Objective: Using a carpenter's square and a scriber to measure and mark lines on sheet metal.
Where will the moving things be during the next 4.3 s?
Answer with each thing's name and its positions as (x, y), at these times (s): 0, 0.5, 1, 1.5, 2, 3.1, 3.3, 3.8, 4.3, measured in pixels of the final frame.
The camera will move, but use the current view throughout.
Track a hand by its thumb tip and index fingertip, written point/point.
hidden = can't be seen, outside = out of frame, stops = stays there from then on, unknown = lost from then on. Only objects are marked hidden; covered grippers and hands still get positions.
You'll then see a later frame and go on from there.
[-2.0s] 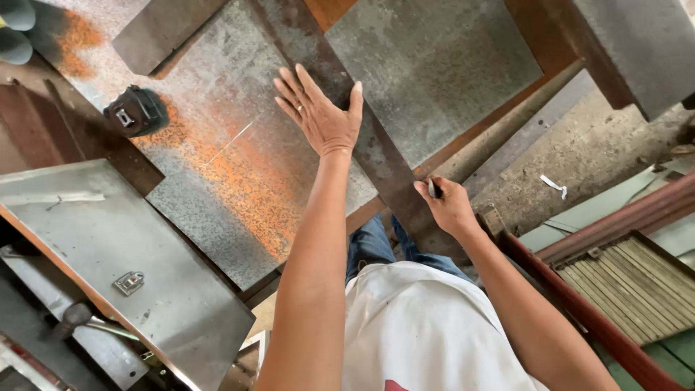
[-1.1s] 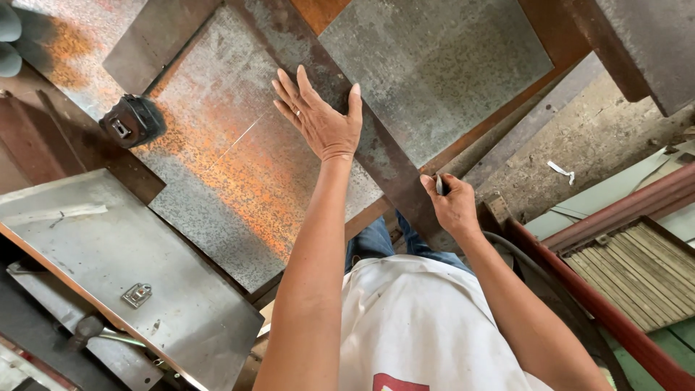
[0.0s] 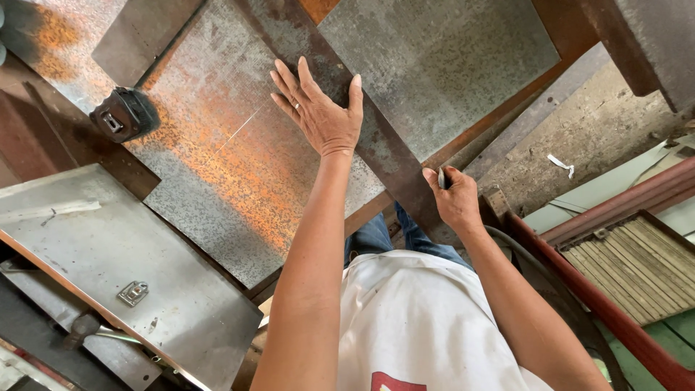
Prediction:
dark steel carpenter's square: (326, 70) (319, 64) (317, 60) (318, 59) (316, 57) (306, 55) (295, 47) (297, 40) (300, 39)
flat metal scriber: (442, 178) (446, 174) (449, 172) (448, 174) (446, 175) (472, 141) (408, 86) (344, 33) (352, 46)
left hand: (357, 76)/(298, 57) (353, 73)/(292, 54) (355, 72)/(294, 53) (355, 74)/(299, 56) (355, 73)/(298, 56) (355, 75)/(323, 51) (384, 99)/(317, 50) (371, 139)/(322, 48) (374, 140)/(324, 47)
right hand: (425, 172)/(439, 186) (426, 168)/(437, 180) (431, 168)/(438, 176) (429, 169)/(434, 173) (428, 169)/(435, 177) (456, 153)/(473, 153) (394, 92)/(410, 105) (345, 35)/(359, 28) (355, 53)/(367, 52)

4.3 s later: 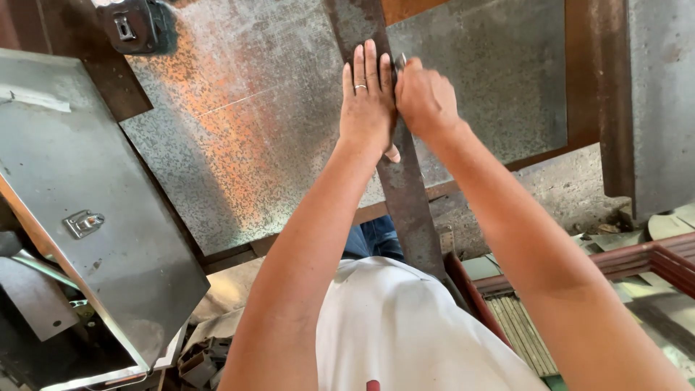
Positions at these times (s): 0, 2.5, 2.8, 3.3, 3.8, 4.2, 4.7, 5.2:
dark steel carpenter's square: (363, 35) (502, 236) (466, 219) (373, 176) (296, 192) (288, 188) (285, 181) (284, 176)
flat metal scriber: (402, 65) hidden (549, 250) (425, 202) (345, 230) (346, 239) (346, 231) (347, 232)
left hand: (388, 161)/(382, 55) (569, 294)/(561, 286) (459, 245)/(479, 238) (337, 184)/(345, 165) (285, 184)/(248, 166) (260, 95)/(226, 52) (245, 85)/(220, 56) (244, 87)/(222, 59)
right hand: (402, 72)/(412, 76) (544, 323)/(560, 316) (518, 253)/(537, 254) (409, 211)/(431, 227) (330, 233)/(335, 242) (328, 241)/(332, 238) (332, 223)/(336, 238) (334, 222)/(337, 239)

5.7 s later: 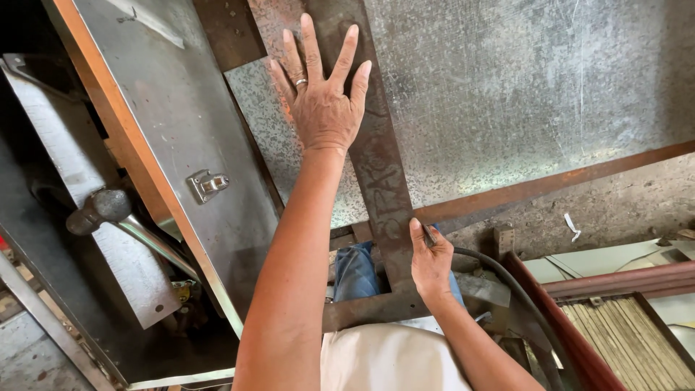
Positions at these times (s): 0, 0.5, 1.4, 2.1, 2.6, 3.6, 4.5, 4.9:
dark steel carpenter's square: (378, 169) (381, 171) (380, 173) (380, 175) (374, 177) (382, 189) (383, 190) (386, 183)
flat metal scriber: (428, 235) (427, 234) (430, 235) (431, 242) (486, 256) (436, 33) (401, 48) (435, 191)
left hand: (367, 64)/(354, 28) (366, 66)/(353, 31) (366, 66)/(350, 30) (366, 72)/(353, 35) (366, 72)/(357, 34) (378, 165)/(361, 36) (378, 167)/(363, 41) (384, 157)/(362, 40)
right hand: (415, 224)/(412, 241) (415, 224)/(412, 240) (418, 227)/(418, 246) (418, 232)/(415, 244) (473, 240)/(456, 244) (410, 48)/(417, 38) (390, 59)/(407, 61) (418, 192)/(426, 197)

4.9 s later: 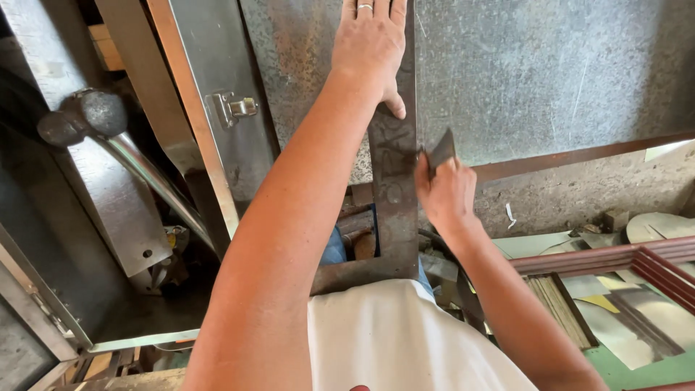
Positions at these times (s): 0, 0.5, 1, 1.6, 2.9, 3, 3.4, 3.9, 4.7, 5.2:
dark steel carpenter's square: (393, 141) (393, 151) (396, 151) (401, 139) (576, 48) (614, 9) outside outside outside hidden
flat metal scriber: (440, 154) outside outside (432, 168) (543, 194) (571, 167) (642, 69) outside outside outside
left hand: (394, 115)/outside (393, 127)/outside (397, 128)/outside (401, 122)/outside (478, 273)/(452, 219) (487, 266)/(487, 195) (495, 169)/(523, 92) outside outside (376, 162)/(348, 137)
right hand: (423, 154)/(430, 160) (431, 15)/(436, 17) (418, 1)/(432, 5) (417, 177)/(428, 177) (506, 188)/(494, 191) (522, 166)/(508, 168) (579, 70)/(561, 75) outside outside (599, 120)/(608, 106)

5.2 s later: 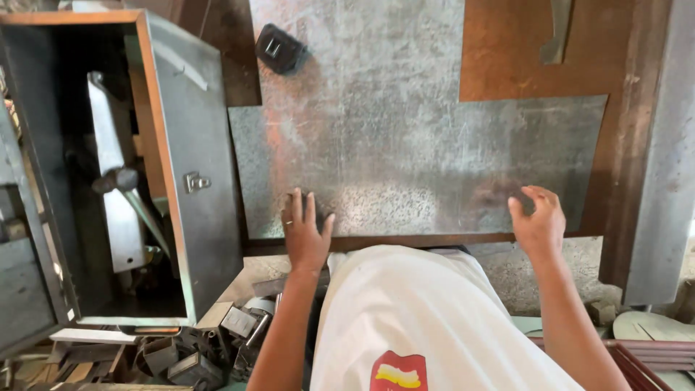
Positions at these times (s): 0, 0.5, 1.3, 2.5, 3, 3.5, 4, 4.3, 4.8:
dark steel carpenter's square: hidden hidden hidden outside (496, 129) (484, 96) (442, 114) (464, 132) (495, 146)
flat metal scriber: (557, 27) (557, 27) (557, 27) (557, 27) (557, 27) (582, 36) (600, 125) (549, 263) (541, 278)
left hand: (329, 215)/(310, 195) (328, 210)/(306, 189) (414, 151)/(398, 120) (423, 132)/(396, 93) (374, 159)/(397, 163) (336, 213)/(346, 207) (322, 269)/(338, 290) (340, 287)/(344, 291) (441, 320)/(428, 319)
right hand: (513, 201)/(525, 190) (473, 226)/(506, 198) (449, 131)/(462, 111) (473, 35)/outside (419, 246)/(414, 189) (555, 46)/(586, 32) (585, 150)/(584, 140) (543, 271)/(541, 265) (515, 264)/(512, 261)

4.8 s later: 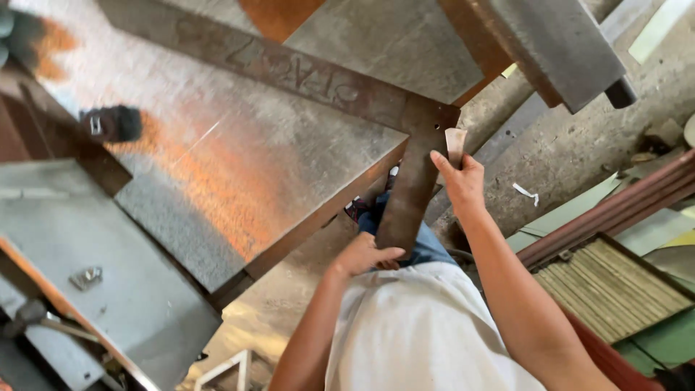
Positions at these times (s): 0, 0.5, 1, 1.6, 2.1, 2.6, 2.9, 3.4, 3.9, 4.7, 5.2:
dark steel carpenter's square: (309, 78) (317, 88) (317, 85) (325, 81) (328, 80) (324, 88) (330, 93) (333, 102) (335, 111) (350, 116) (351, 110)
flat metal scriber: (455, 150) (469, 101) (470, 79) (489, 79) (490, 78) (498, 91) (504, 92) (503, 81) (504, 95) stops
left hand: (401, 253)/(398, 259) (312, 103)/(278, 75) (319, 106)/(278, 57) (321, 98)/(286, 55) (320, 100)/(288, 56) (302, 99)/(252, 47) (293, 100)/(252, 49) (297, 106)/(258, 68) (292, 104)/(256, 67) (300, 106)/(271, 72) (299, 105)/(270, 66)
right hand: (435, 155)/(439, 153) (457, 109)/(472, 111) (456, 93)/(469, 96) (463, 91)/(468, 99) (466, 89)/(470, 97) (478, 103)/(486, 108) (485, 102)/(498, 99) (488, 97)/(499, 93) (491, 114)/(499, 116) (508, 111)/(520, 106) (509, 103)/(510, 102)

